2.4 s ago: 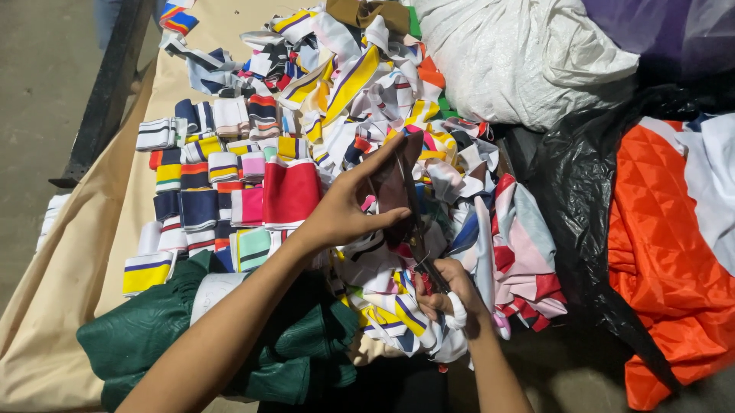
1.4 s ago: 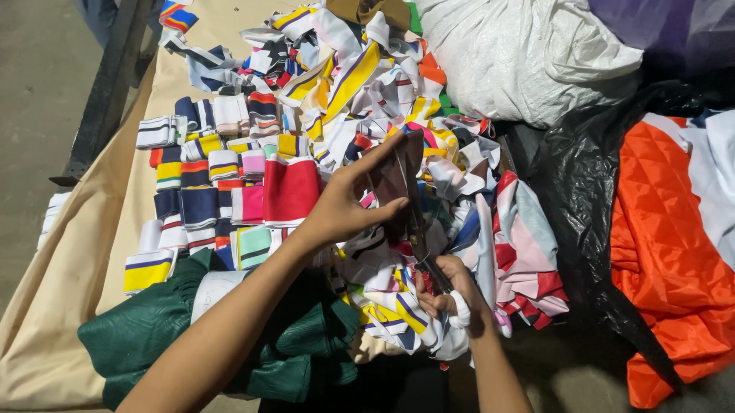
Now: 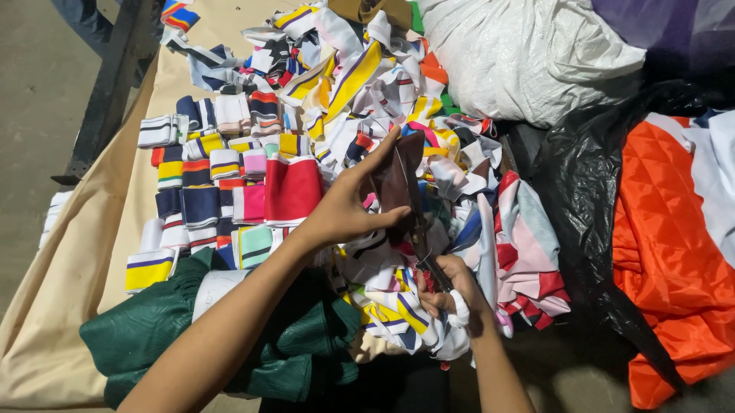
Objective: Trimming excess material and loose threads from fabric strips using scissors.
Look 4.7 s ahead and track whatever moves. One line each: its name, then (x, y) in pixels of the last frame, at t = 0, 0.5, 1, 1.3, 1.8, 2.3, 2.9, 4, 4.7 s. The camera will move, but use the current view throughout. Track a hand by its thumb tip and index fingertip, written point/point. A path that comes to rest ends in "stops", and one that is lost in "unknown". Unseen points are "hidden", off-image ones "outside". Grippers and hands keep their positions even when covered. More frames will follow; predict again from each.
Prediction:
brown and white fabric strip: (396, 181) (393, 173) (394, 177) (395, 177) (397, 178) (396, 178) (396, 181) (392, 173) (385, 168)
left hand: (406, 212)/(398, 126) (403, 189)/(391, 118) (405, 199)/(399, 128) (406, 201)/(400, 128) (406, 205)/(401, 129) (406, 205)/(401, 127) (405, 212)/(398, 125) (400, 185)/(397, 125) (396, 188)/(384, 119)

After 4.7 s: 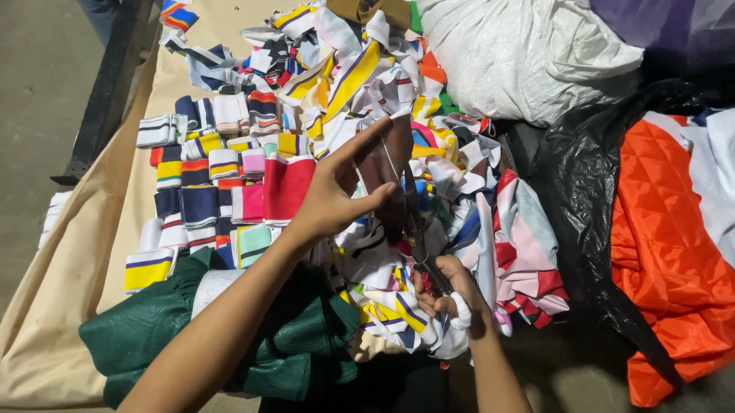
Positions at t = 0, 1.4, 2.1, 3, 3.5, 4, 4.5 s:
brown and white fabric strip: (384, 168) (393, 176) (392, 176) (397, 180) stops
left hand: (394, 187)/(382, 119) (402, 199)/(399, 124) (403, 201)/(398, 124) (405, 209)/(399, 127) (405, 214)/(402, 131) stops
right hand: (431, 312)/(417, 294) (425, 307)/(418, 292) (415, 299)/(418, 291) (429, 305)/(418, 290) (422, 300)/(419, 290) (429, 304)/(420, 292) (418, 297)/(419, 290)

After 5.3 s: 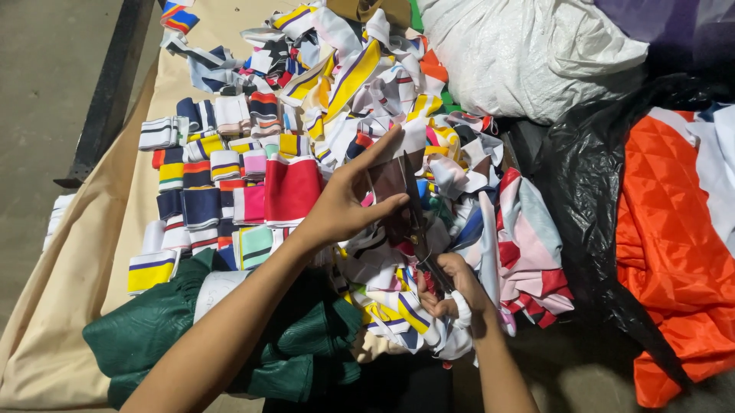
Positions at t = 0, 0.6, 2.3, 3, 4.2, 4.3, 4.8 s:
left hand: (409, 201)/(398, 126) (413, 208)/(401, 126) (409, 200)/(402, 129) (408, 201)/(398, 126) (411, 207)/(400, 127) (411, 208)/(401, 129) (406, 183)/(401, 128)

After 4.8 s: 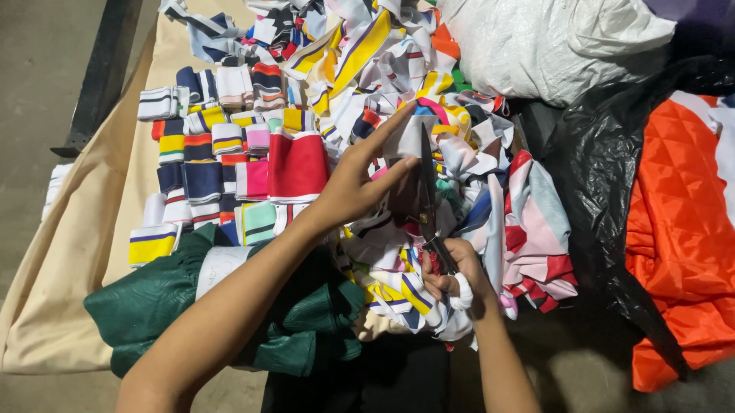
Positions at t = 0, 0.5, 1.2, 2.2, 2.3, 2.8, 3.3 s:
large dark scissors with cloth-wrapped handle: (428, 227) (411, 211) (409, 211) (410, 214) stops
brown and white fabric strip: (405, 168) (390, 137) (388, 144) stops
left hand: (414, 159)/(412, 99) (390, 132)/(384, 74) (392, 128)/(395, 85) (400, 132)/(400, 87) (398, 132)/(400, 88) (402, 133)/(399, 82) (404, 147)/(404, 88)
right hand: (433, 286)/(425, 272) (392, 271)/(406, 254) (394, 257)/(404, 248) (402, 258)/(405, 251) (403, 259)/(404, 252) (409, 266)/(402, 253) (416, 268)/(405, 254)

